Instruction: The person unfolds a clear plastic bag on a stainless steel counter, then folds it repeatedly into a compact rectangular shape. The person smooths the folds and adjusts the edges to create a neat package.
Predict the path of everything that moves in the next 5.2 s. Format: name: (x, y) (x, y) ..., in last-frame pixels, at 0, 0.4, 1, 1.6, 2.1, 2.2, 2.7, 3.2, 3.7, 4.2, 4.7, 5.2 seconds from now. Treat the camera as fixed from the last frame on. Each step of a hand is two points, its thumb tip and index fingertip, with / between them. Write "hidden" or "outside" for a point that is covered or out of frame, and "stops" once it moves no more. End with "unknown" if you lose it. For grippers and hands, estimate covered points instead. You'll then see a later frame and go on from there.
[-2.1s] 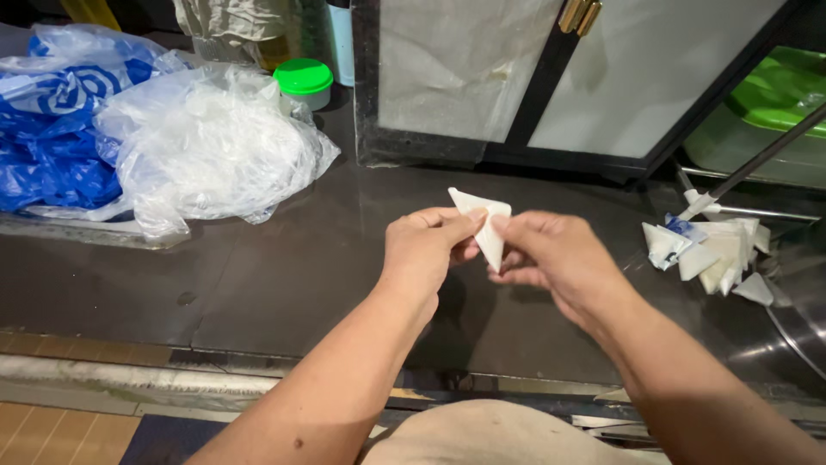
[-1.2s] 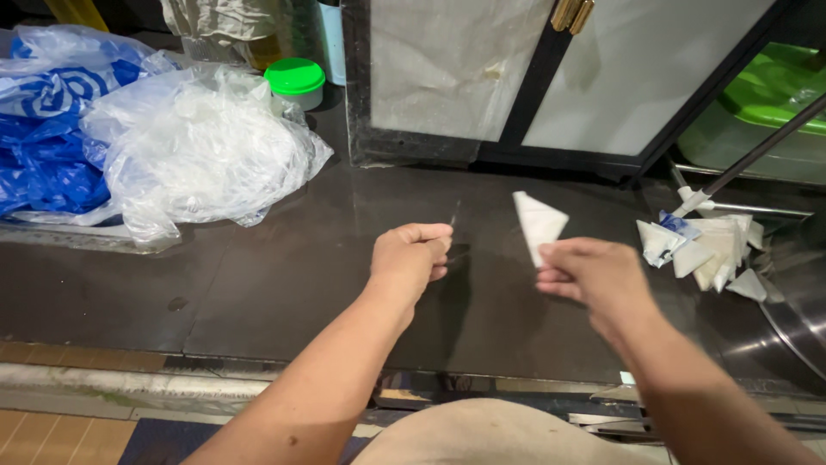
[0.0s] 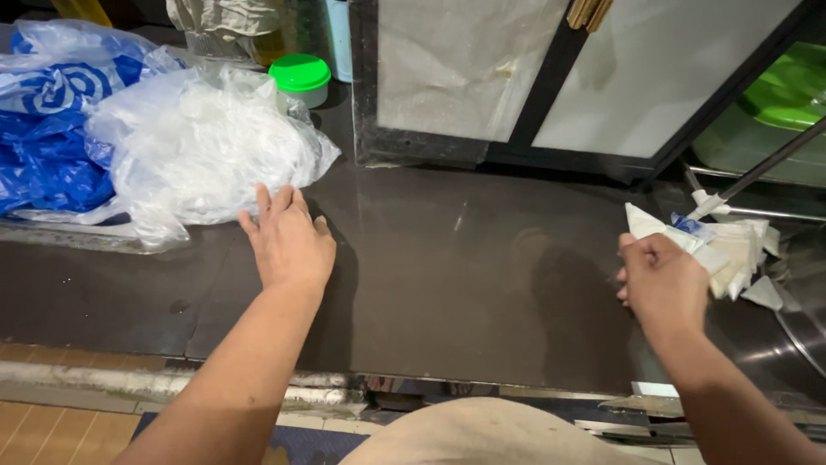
clear plastic bag: (227, 152) (294, 218) (420, 227) (483, 263) (511, 249) (508, 251) (503, 252) (493, 252) (464, 269) (482, 280) (511, 284) (474, 253)
crumpled translucent white plastic bag: (196, 142) (262, 199) (389, 202) (400, 213) (279, 160) (246, 141) (208, 127) (246, 155) stops
left hand: (317, 225)/(297, 198) (361, 250)/(382, 235) (448, 265)/(457, 250) (370, 230)/(365, 233) (224, 194)/(210, 183) (211, 191)/(188, 179) (246, 164)/(161, 185) (266, 177)/(192, 168) (424, 225)/(379, 185) (401, 222)/(401, 213) (419, 205)/(409, 225) (426, 189)/(420, 193)
right hand: (622, 240)/(621, 259) (531, 264)/(530, 268) (497, 255)/(506, 230) (561, 250)/(572, 234) (578, 267)/(570, 245) (577, 267)/(569, 246) (581, 256)/(566, 245) (559, 256)/(555, 239) (527, 274)/(522, 236) (537, 250)/(529, 223) (556, 227)/(533, 206) (512, 241)/(507, 223)

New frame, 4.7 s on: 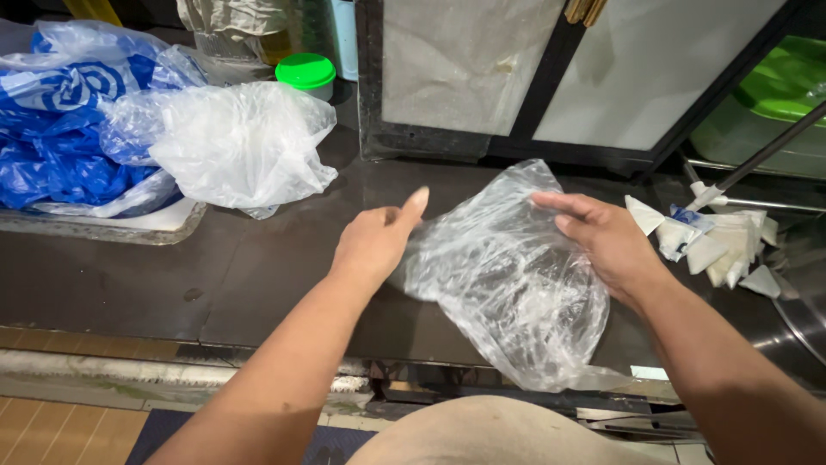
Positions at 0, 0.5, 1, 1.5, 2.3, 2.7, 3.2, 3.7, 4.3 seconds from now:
clear plastic bag: (514, 278) (475, 247) (492, 289) (475, 267) (489, 275) (495, 293) (496, 294) (487, 297) (477, 272)
left hand: (421, 199)/(411, 220) (428, 184)/(422, 188) (453, 224)/(456, 158) (445, 202)/(446, 209) (444, 211)/(427, 198) (465, 232)/(463, 198) (446, 198)/(453, 197) (454, 210)/(459, 220) (425, 198)/(433, 203)
right hand: (558, 222)/(535, 201) (514, 235)/(510, 218) (556, 215)/(535, 219) (522, 208)/(548, 204) (549, 218)/(555, 204) (508, 215)/(505, 215) (546, 201)/(540, 189) (540, 201)/(532, 185) (482, 243)/(489, 239)

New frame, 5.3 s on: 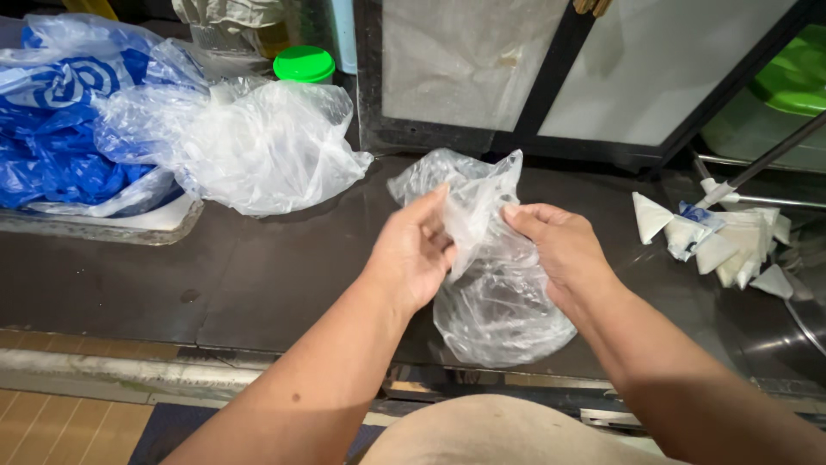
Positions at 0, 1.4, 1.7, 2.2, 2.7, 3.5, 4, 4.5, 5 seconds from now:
clear plastic bag: (494, 265) (481, 253) (479, 252) (491, 242) (479, 242) (476, 247) (480, 240) (485, 228) (493, 225)
left hand: (440, 192)/(453, 196) (384, 169)/(398, 199) (381, 170)/(400, 202) (415, 197)/(422, 200) (396, 182)/(404, 202) (396, 189)/(393, 177) (404, 213)/(403, 171) (413, 217)/(414, 185) (402, 213)/(420, 186)
right hand: (511, 214)/(504, 219) (589, 193)/(578, 202) (588, 193)/(573, 211) (610, 184)/(588, 200) (571, 200)/(560, 210) (575, 212)/(570, 205) (565, 239)/(570, 178) (570, 220)/(558, 210) (578, 235)/(570, 183)

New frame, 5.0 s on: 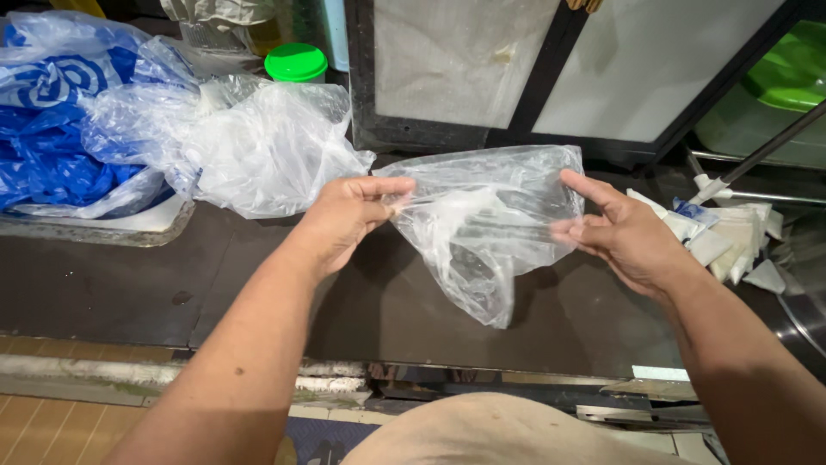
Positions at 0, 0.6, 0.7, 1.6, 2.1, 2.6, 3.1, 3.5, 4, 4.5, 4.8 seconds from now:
clear plastic bag: (488, 222) (484, 240) (483, 240) (494, 239) (492, 234) (498, 229) (493, 224) (501, 220) (494, 204) (495, 190) (485, 192)
left hand: (396, 211)/(414, 184) (391, 207)/(405, 181) (396, 201)/(406, 182) (400, 208)/(404, 174) (400, 199)/(412, 187) (404, 214)/(417, 195) (399, 213)/(411, 188) (401, 236)/(412, 183) (406, 228)/(411, 188) (398, 212)/(412, 199) (393, 199)/(399, 188)
right hand: (572, 232)/(565, 180) (584, 243)/(568, 181) (582, 216)/(571, 184) (578, 237)/(586, 164) (578, 219)/(584, 199) (590, 220)/(586, 209) (576, 246)/(568, 195) (607, 242)/(597, 192) (580, 236)/(572, 198) (588, 226)/(581, 182) (585, 234)/(585, 205)

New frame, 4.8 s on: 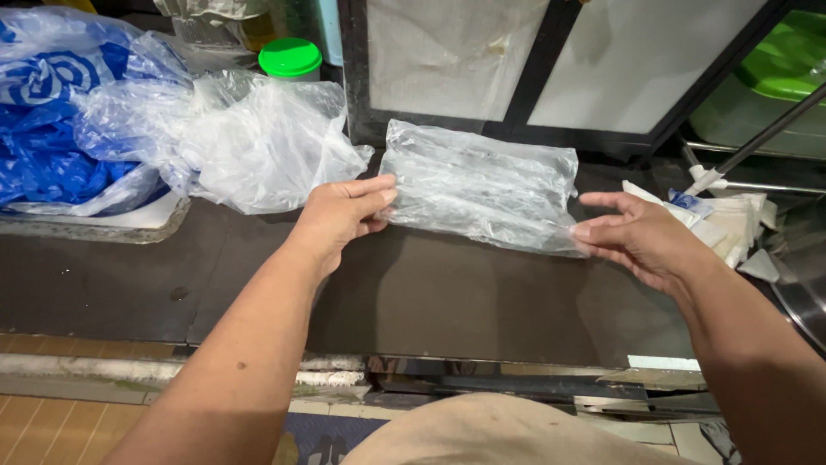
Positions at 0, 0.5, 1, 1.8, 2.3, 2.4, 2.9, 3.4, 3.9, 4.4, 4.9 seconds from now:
clear plastic bag: (481, 187) (487, 187) (480, 189) (485, 188) (487, 203) (486, 205) (488, 214) (489, 223) (487, 233) stops
left hand: (388, 196)/(394, 185) (396, 205)/(401, 191) (395, 212)/(400, 186) (388, 223)/(395, 190) (389, 206)/(395, 192) (390, 211)/(398, 193) (393, 224)/(406, 197) (389, 230)/(404, 188) (390, 218)/(402, 183) (393, 208)/(400, 178) (390, 221)/(408, 173)
right hand: (582, 229)/(582, 200) (596, 217)/(593, 204) (584, 221)/(577, 212) (590, 239)/(571, 202) (599, 209)/(578, 204) (597, 221)/(581, 209) (601, 211)/(580, 203) (600, 236)/(577, 204) (618, 185)/(582, 206) (600, 210)/(576, 200) (592, 227)/(567, 188)

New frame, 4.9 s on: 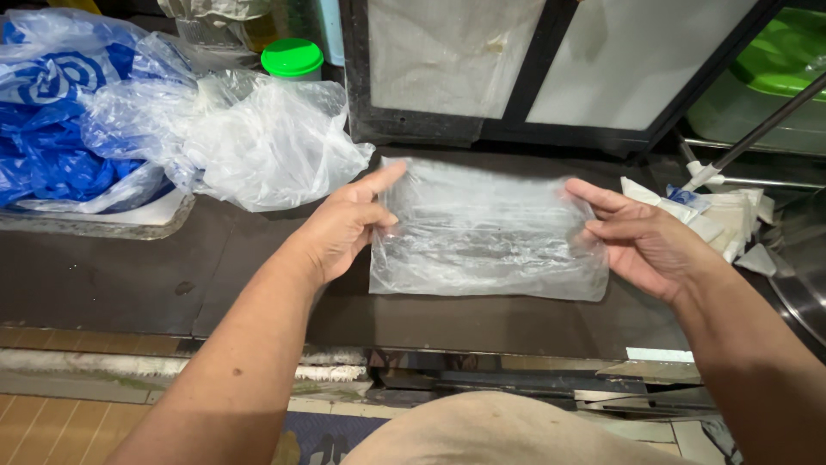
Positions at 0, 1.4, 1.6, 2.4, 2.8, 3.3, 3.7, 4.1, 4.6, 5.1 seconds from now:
clear plastic bag: (488, 230) (490, 251) (491, 245) (522, 271) (474, 274) (458, 260) (471, 253) (484, 255) (475, 250) (479, 262)
left hand: (389, 219)/(406, 170) (390, 215)/(401, 160) (394, 215)/(399, 161) (421, 219)/(410, 209) (423, 213)/(435, 181) (375, 201)/(374, 166) (362, 207)/(362, 173) (367, 216)/(372, 171) (359, 169)/(350, 161) (362, 171)/(365, 151)
right hand: (590, 224)/(565, 185) (594, 218)/(575, 181) (595, 201)/(579, 174) (563, 204)/(519, 168) (495, 196)/(468, 133) (560, 181)/(558, 202) (600, 189)/(598, 173) (592, 168)/(586, 169) (592, 172)/(586, 176) (601, 162)/(596, 187)

